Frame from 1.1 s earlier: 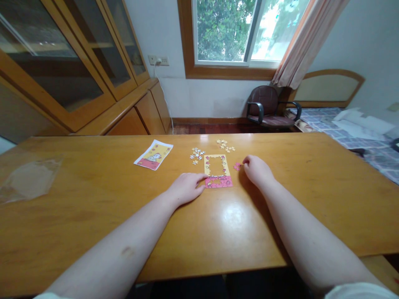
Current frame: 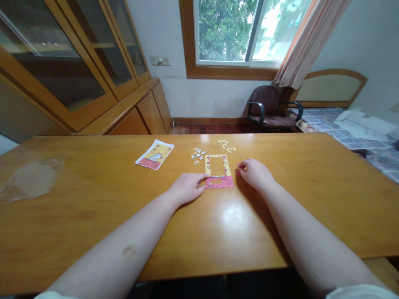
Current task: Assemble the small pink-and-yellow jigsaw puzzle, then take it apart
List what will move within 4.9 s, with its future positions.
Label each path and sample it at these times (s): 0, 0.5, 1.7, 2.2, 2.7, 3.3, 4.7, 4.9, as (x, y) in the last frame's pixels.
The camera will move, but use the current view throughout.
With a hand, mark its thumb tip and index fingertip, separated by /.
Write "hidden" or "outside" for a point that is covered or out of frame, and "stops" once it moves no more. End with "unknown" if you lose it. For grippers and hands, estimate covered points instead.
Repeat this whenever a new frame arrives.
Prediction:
pink jigsaw piece: (238, 169) (234, 172) (214, 179) stops
pink jigsaw piece: (239, 164) (239, 164) (239, 164) (239, 164) (239, 164) (239, 164) (236, 169) (229, 175)
right hand: (239, 170)/(238, 171) (240, 173)/(235, 175) (214, 188)/(213, 187) (213, 189)/(210, 183) (215, 186)/(213, 185) (247, 162)/(243, 162) (238, 168)/(239, 170) (231, 173)/(233, 173)

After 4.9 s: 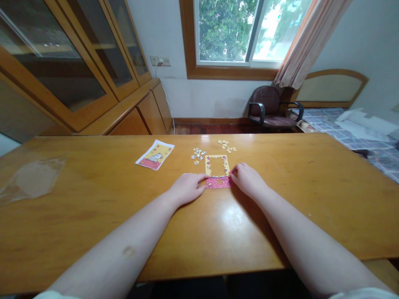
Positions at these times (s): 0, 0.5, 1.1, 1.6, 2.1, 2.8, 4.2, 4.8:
pink jigsaw piece: (229, 175) (220, 180) (219, 181) (219, 181) (219, 181) (219, 181) hidden hidden
left hand: (205, 186)/(210, 178) (206, 186)/(210, 178) (205, 186)/(210, 178) (206, 186)/(210, 178) (205, 186)/(210, 178) (204, 184)/(209, 179) (189, 155)/(191, 154) (192, 158)/(194, 154)
right hand: (231, 173)/(233, 173) (220, 182)/(222, 180) (222, 181)/(220, 181) (223, 182)/(220, 184) (227, 174)/(225, 175) (227, 171)/(228, 175) (234, 158)/(237, 165) (232, 158)/(235, 166)

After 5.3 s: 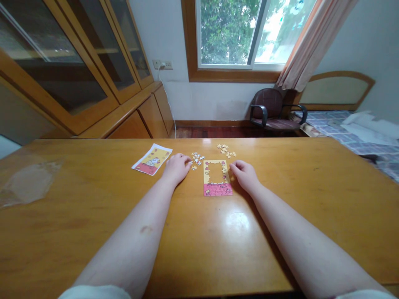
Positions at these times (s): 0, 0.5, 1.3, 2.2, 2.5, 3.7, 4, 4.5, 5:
left hand: (190, 163)/(190, 162) (204, 164)/(205, 162) (208, 170)/(209, 170) (194, 157)/(193, 159) (194, 158)/(194, 160) (193, 163)/(193, 152) (191, 163)/(196, 157) (198, 163)/(198, 156) (201, 167)/(201, 158)
right hand: (230, 165)/(234, 173) (223, 172)/(223, 171) (220, 180)/(216, 182) (221, 182)/(216, 184) (222, 182)/(217, 184) (217, 182)/(216, 182) (217, 181)/(216, 182) stops

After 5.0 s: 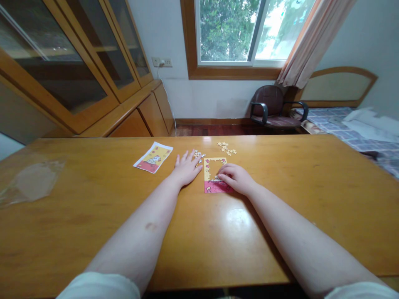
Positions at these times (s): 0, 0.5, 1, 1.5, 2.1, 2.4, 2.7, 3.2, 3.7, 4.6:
white patterned jigsaw piece: hidden hidden hidden hidden (185, 158) (202, 159) (210, 176) (210, 178) stops
left hand: (202, 165)/(201, 155) (200, 161)/(198, 156) (198, 161)/(196, 152) (183, 159)/(188, 156) (183, 159)/(183, 158) (200, 161)/(201, 158) (210, 178)/(211, 177) (210, 180)/(209, 177) (212, 188)/(208, 175) (211, 187)/(208, 178)
right hand: (218, 175)/(218, 179) (218, 175)/(218, 179) (219, 174)/(219, 179) (219, 173)/(220, 179) (219, 173)/(221, 180) (219, 173)/(221, 179) (219, 174)/(221, 180) (219, 175)/(220, 180) (214, 192)/(210, 184) (216, 183)/(215, 181)

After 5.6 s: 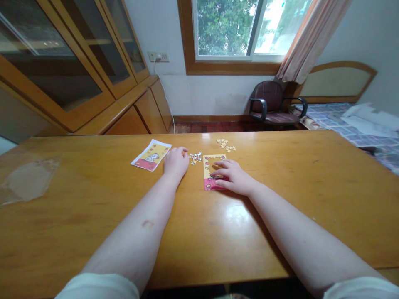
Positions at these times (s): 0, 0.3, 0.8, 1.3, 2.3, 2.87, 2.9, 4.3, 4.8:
white patterned jigsaw piece: (191, 155) (191, 155) (191, 155) (188, 157) (212, 168) (215, 172) (215, 172) (217, 176) (217, 176)
left hand: (185, 154)/(187, 152) (183, 156)/(188, 152) (189, 157)/(192, 154) (188, 157)/(187, 157) (214, 172)/(212, 166) (213, 172)/(214, 171) (213, 172)/(214, 171) (212, 183)/(214, 176) (212, 183)/(214, 177)
right hand: (214, 184)/(211, 177) (214, 184)/(211, 177) (215, 179)/(213, 175) (217, 177)/(214, 175) (217, 173)/(217, 173) (218, 171)/(219, 175) (218, 171)/(219, 175) (223, 176)/(221, 178) (224, 176)/(221, 178)

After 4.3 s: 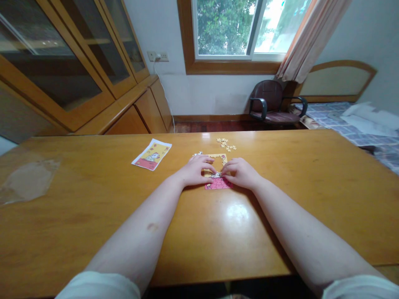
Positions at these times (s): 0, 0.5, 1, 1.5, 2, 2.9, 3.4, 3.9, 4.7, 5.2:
left hand: (213, 182)/(215, 175) (213, 182)/(214, 176) (213, 182)/(215, 176) (213, 182)/(214, 176) (213, 182)/(214, 176) (208, 170)/(209, 169) (188, 157)/(192, 156) (192, 157)/(193, 156) (194, 157)/(197, 153) (192, 158)/(194, 156)
right hand: (223, 175)/(221, 178) (225, 175)/(221, 178) (227, 176)/(223, 178) (229, 173)/(224, 176) (229, 171)/(226, 174) (231, 166)/(233, 174) (230, 162)/(228, 167) (227, 163)/(228, 169) stops

